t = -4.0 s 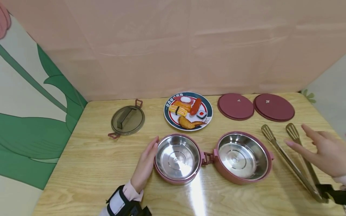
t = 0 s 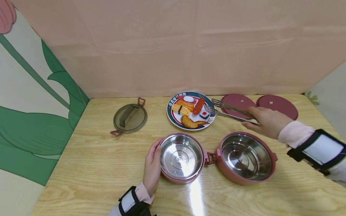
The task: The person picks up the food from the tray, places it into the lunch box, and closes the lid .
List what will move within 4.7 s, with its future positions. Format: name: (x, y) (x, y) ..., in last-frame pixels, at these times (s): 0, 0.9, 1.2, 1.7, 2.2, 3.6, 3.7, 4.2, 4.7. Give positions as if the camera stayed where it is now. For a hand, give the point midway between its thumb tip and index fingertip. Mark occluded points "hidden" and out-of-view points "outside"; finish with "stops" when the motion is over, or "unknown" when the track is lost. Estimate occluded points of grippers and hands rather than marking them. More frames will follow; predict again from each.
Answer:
metal tongs: (234, 112) (227, 116) (226, 116) (226, 117) (228, 114) (209, 130) (209, 132) (205, 141) (202, 146)
toy sushi roll with red center: (204, 114) (204, 114) (204, 113) (204, 113) (205, 109) (182, 125) (181, 127) (176, 136) (175, 143)
right hand: (253, 119) (245, 120) (244, 122) (242, 122) (246, 119) (230, 135) (228, 136) (223, 144) (221, 148)

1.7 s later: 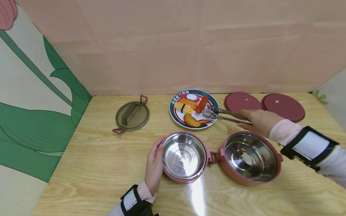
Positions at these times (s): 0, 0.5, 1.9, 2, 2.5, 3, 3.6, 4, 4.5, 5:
metal tongs: (230, 116) (233, 113) (213, 130) (213, 131) (208, 140) (205, 146) stops
toy sushi roll with red center: (208, 112) (209, 108) (185, 124) (184, 126) (179, 136) (177, 143) (178, 146) stops
right hand: (247, 122) (251, 119) (234, 135) (233, 136) (227, 144) (225, 148) (222, 149) stops

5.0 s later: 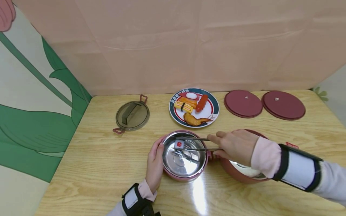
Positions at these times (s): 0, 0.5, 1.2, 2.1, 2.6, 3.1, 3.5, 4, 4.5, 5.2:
metal tongs: (202, 145) (202, 145) (205, 143) (207, 127) (210, 119) (211, 114) (212, 114) (212, 117) (211, 119) (211, 120)
right hand: (220, 147) (221, 148) (223, 145) (226, 129) (227, 122) (230, 118) (230, 119) (230, 121) (229, 123) (228, 125)

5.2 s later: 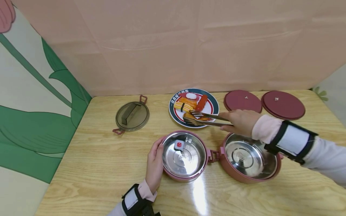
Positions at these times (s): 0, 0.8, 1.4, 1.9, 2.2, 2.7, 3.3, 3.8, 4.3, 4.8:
metal tongs: (211, 120) (213, 112) (211, 115) (211, 116) (208, 116) (207, 115) (210, 112) (207, 115) stops
right hand: (228, 125) (230, 121) (229, 121) (226, 121) (224, 119) (222, 118) (225, 117) (220, 118) stops

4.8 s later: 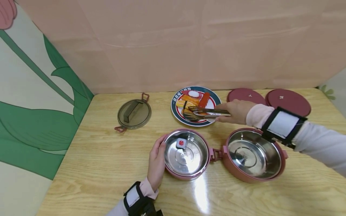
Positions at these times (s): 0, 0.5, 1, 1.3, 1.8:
metal tongs: (209, 114) (212, 105) (222, 107) (222, 103) (220, 100)
right hand: (224, 117) (228, 112) (238, 112) (238, 108) (237, 104)

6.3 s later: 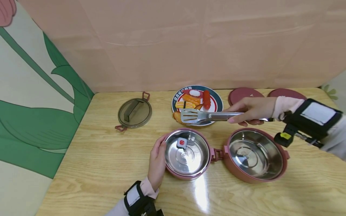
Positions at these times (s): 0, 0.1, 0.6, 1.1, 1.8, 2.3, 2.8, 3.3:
metal tongs: (219, 116) (219, 119) (214, 131) (208, 142) (206, 144) (207, 142) (213, 135) (218, 132)
toy fried shrimp: (184, 117) (183, 119) (180, 135) (179, 150) (178, 156) stops
right hand: (235, 122) (234, 123) (231, 134) (225, 144) (222, 149) (225, 147) (230, 140) (235, 136)

